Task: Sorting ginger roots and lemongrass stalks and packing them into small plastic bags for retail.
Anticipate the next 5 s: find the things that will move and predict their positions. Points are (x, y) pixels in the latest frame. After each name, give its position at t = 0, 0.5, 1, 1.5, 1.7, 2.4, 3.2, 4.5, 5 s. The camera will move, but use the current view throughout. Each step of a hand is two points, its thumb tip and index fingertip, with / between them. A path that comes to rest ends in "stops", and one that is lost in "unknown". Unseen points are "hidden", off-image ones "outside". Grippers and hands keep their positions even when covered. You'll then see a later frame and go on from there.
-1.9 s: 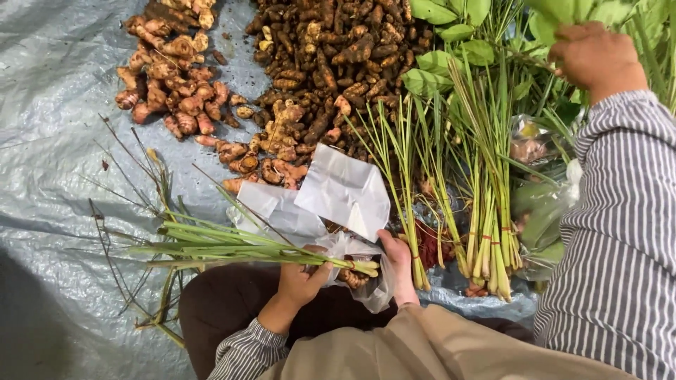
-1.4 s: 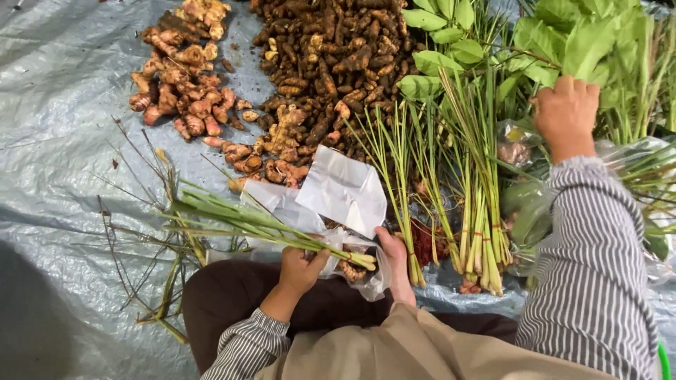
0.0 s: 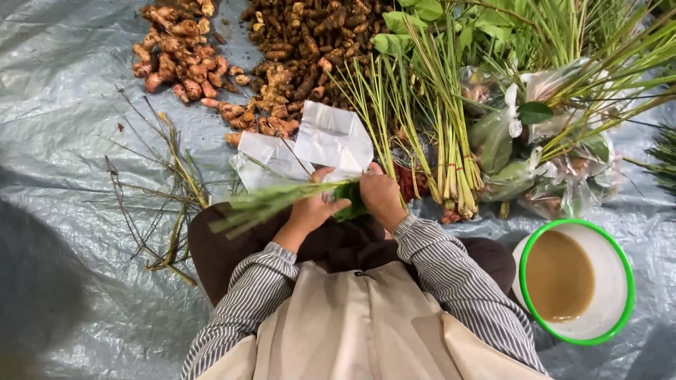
clear plastic bag of ginger and lemongrass: (343, 198) (340, 190) (351, 190) (357, 181) (362, 180) (383, 194) (373, 205) (381, 212) (374, 214)
left hand: (350, 198)/(332, 171) (342, 178)/(329, 159) (366, 198)/(351, 179) (364, 194)/(354, 158) (369, 190)/(360, 154) (400, 206)/(383, 195) (364, 166)/(342, 153) (370, 208)/(380, 188) (363, 231)/(360, 232)
right hand: (367, 168)/(373, 181) (352, 187)/(350, 180) (361, 188)/(365, 181) (359, 189)/(359, 165) (358, 198)/(375, 160) (398, 187)/(398, 186) (391, 208)/(400, 211) (395, 204)/(393, 202) (395, 213)/(393, 215)

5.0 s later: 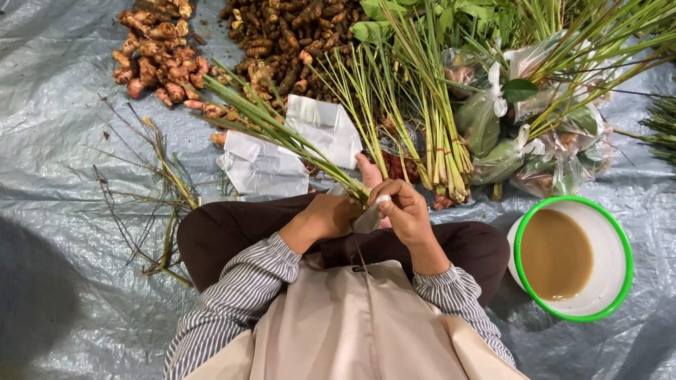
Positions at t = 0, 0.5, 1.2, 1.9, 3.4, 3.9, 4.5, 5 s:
clear plastic bag of ginger and lemongrass: (359, 204) (359, 208) (361, 214) (377, 226) (360, 220) (365, 222) (363, 225) (355, 222)
left hand: (351, 221)/(348, 222) (331, 189)/(353, 156) (356, 206)/(355, 167) (372, 223)/(383, 232) (369, 203)/(368, 170) (369, 194)/(373, 175) (365, 198)/(359, 213) (355, 194)/(353, 213)
right hand: (378, 201)/(377, 203) (407, 187)/(405, 191) (382, 209)/(384, 208) (393, 221)/(390, 219) (361, 203)/(368, 198) (373, 191)/(371, 192) (372, 214)/(377, 190) (362, 204)/(351, 203)

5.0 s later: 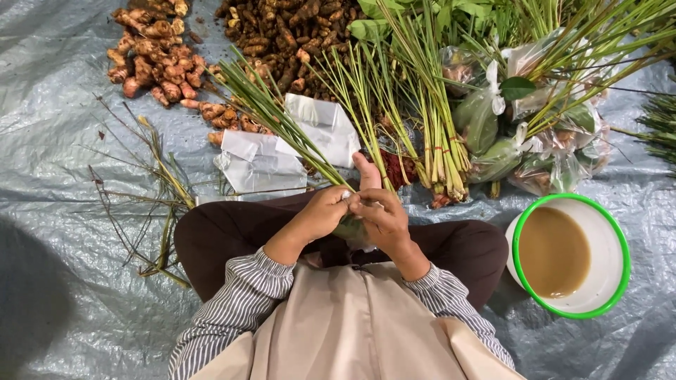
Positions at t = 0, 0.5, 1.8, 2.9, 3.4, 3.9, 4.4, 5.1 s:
clear plastic bag of ginger and lemongrass: (354, 222) (355, 219) (367, 214) (523, 122) (515, 119) (511, 119) (507, 128) (507, 128)
left hand: (353, 193)/(351, 213) (354, 187)/(346, 208) (367, 208)/(361, 181) (315, 175)/(298, 148) (312, 173)/(296, 146) (312, 176)/(297, 147) (313, 178)/(299, 150) (311, 178)/(309, 165)
right hand: (361, 203)/(349, 203) (360, 203)/(358, 212) (345, 233)/(372, 159) (535, 113)/(547, 110) (528, 105)/(546, 112) (516, 104)/(553, 121) (481, 121)/(525, 96) (457, 130)/(472, 108)

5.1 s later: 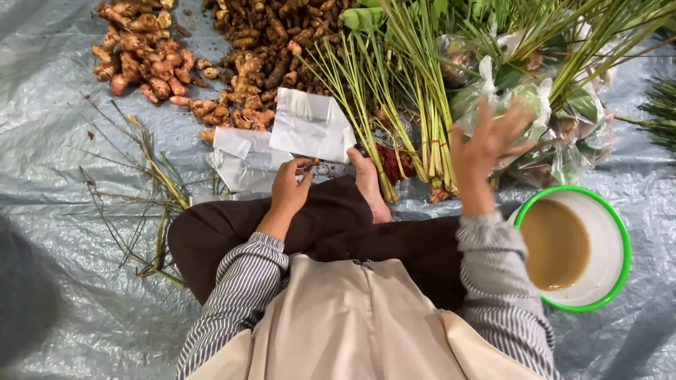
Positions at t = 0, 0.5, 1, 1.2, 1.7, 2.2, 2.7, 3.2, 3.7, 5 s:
small clear plastic bag: (312, 126) (312, 126) (310, 124) (306, 131) (342, 169) (342, 162) (346, 169) (370, 157) (368, 165) (339, 198)
small clear plastic bag: hidden hidden hidden hidden hidden hidden hidden (305, 163) (286, 160) (279, 151)
left hand: (310, 176)/(307, 163) (304, 175)/(305, 168) (304, 173)/(306, 167) (305, 171)/(299, 156) (340, 202)/(344, 187) (324, 184)/(322, 180) (341, 192)/(347, 184) (263, 163)/(268, 166) (319, 174)/(274, 149) (331, 186)/(323, 193)
right hand: (457, 125)/(472, 102) (336, 172)/(333, 158) (348, 154)/(344, 156) (328, 172)/(327, 164) (355, 183)/(350, 171) (371, 181)/(366, 169) (353, 189)/(352, 173) (403, 170)/(405, 154) (393, 169)/(394, 155) (348, 194)/(351, 191)

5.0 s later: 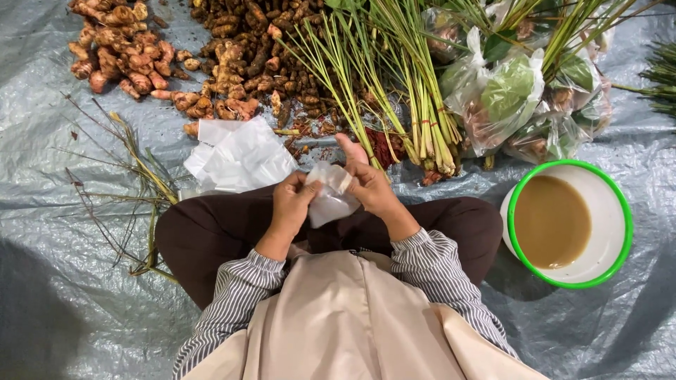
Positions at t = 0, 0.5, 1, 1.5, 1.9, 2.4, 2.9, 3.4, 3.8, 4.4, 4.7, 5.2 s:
small clear plastic bag: (331, 194) (327, 194) (335, 187) (341, 189) (335, 173) (345, 185) (332, 177) (292, 198) (270, 168) (329, 185) stops
left hand: (321, 182)/(314, 190) (330, 188)/(313, 196) (329, 184)/(318, 197) (328, 189)/(316, 205) (306, 179)/(293, 170) (321, 180)/(326, 169) (318, 187)/(319, 175) (334, 196)/(334, 169) (265, 168)/(264, 143) (313, 181)/(323, 172) (309, 190)/(322, 193) (288, 181)/(304, 163)
right hand: (340, 189)/(342, 186) (329, 192)/(333, 191) (333, 186)/(332, 179) (345, 178)/(348, 181) (379, 151)/(378, 157) (319, 211)/(317, 206) (322, 210)/(324, 216) (325, 201)/(324, 188) (347, 174)/(340, 172) (315, 211)/(328, 169) (321, 208)/(335, 155) (366, 160)/(371, 147)

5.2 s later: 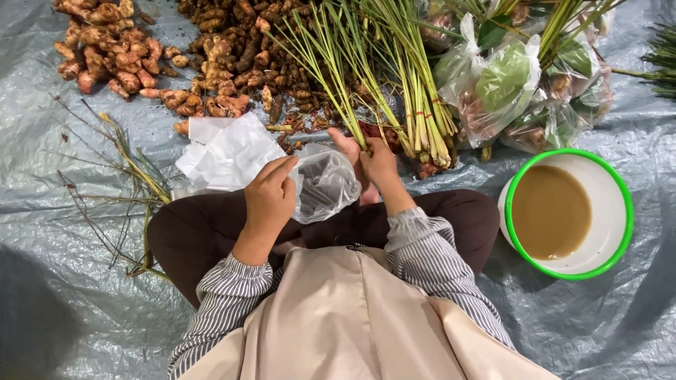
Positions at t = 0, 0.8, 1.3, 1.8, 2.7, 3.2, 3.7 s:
small clear plastic bag: (322, 184) (327, 182) (319, 171) (313, 174) (310, 173) stops
small bundle of lemongrass stalks: (349, 114) (437, 112) (275, 141) (253, 157) (254, 157) (251, 155) (244, 158)
bunch of lemongrass with red bands: (420, 95) (420, 95) (420, 95) (420, 95) (392, 83) (395, 91) (397, 101)
left hand: (281, 175)/(297, 157) (288, 175)/(300, 150) (301, 168)/(300, 140) (296, 167)/(294, 162) (298, 168)/(297, 162) (294, 165)/(294, 160) (287, 165)/(286, 161)
right hand: (363, 154)/(368, 140) (393, 131)/(389, 129) (325, 169)/(321, 146) (377, 148)/(381, 140) (373, 152)/(384, 125) (415, 130)/(419, 124) (405, 161)/(408, 145)

